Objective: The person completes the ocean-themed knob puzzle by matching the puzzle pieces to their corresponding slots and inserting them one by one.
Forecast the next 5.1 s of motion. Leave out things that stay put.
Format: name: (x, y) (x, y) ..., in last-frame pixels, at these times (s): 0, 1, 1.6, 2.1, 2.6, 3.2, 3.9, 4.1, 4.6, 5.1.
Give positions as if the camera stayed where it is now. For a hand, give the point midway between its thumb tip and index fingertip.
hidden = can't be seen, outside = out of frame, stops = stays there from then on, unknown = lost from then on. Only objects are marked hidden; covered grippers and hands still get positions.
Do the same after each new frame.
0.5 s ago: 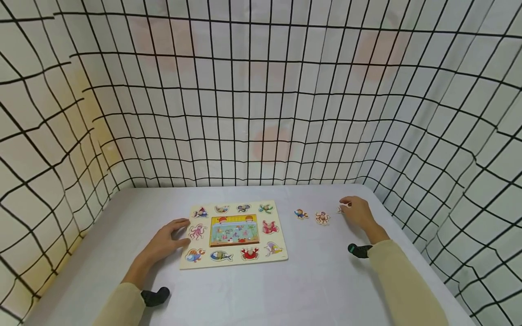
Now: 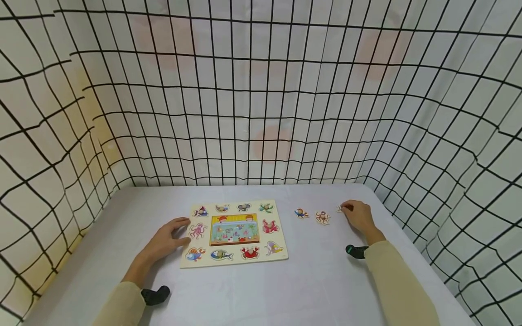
purple and yellow sea creature puzzle piece: (341, 209) (335, 208) (323, 208) (311, 212) (302, 215) (293, 223) (279, 240) (276, 244) (273, 249) (273, 248)
right hand: (345, 206) (338, 204) (327, 206) (316, 210) (307, 214) (296, 222) (282, 238) (278, 243) (275, 249) (275, 249)

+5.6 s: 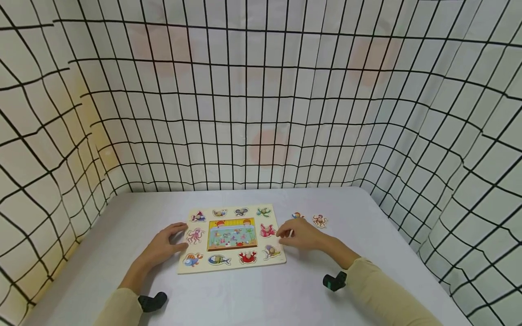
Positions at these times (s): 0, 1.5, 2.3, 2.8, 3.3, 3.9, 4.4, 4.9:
red-orange octopus puzzle piece: (320, 221) (320, 220) (317, 221) (304, 217) (287, 213) (256, 219) (235, 220) (218, 224)
right hand: (282, 239) (324, 219) (319, 218) (307, 215) (290, 212) (260, 217) (239, 220) (223, 225)

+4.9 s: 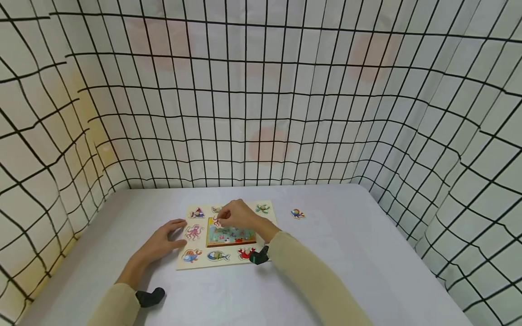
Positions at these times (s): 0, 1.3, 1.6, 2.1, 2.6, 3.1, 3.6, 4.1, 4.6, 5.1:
red-orange octopus puzzle piece: (218, 220) (191, 233) stops
right hand: (222, 221) (195, 232) (196, 233) (206, 226) (236, 214) (263, 206) (287, 203) (297, 212) (297, 212) (291, 210)

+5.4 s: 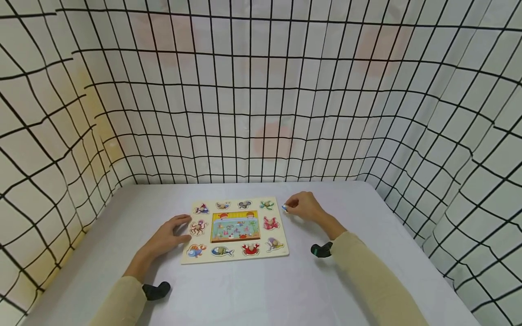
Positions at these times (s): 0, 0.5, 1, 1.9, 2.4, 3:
blue and orange sea creature puzzle piece: (286, 207) (266, 207) (246, 216) (205, 241) (193, 252) (192, 252)
right hand: (290, 207) (271, 209) (249, 217) (210, 241) (198, 251) (196, 253)

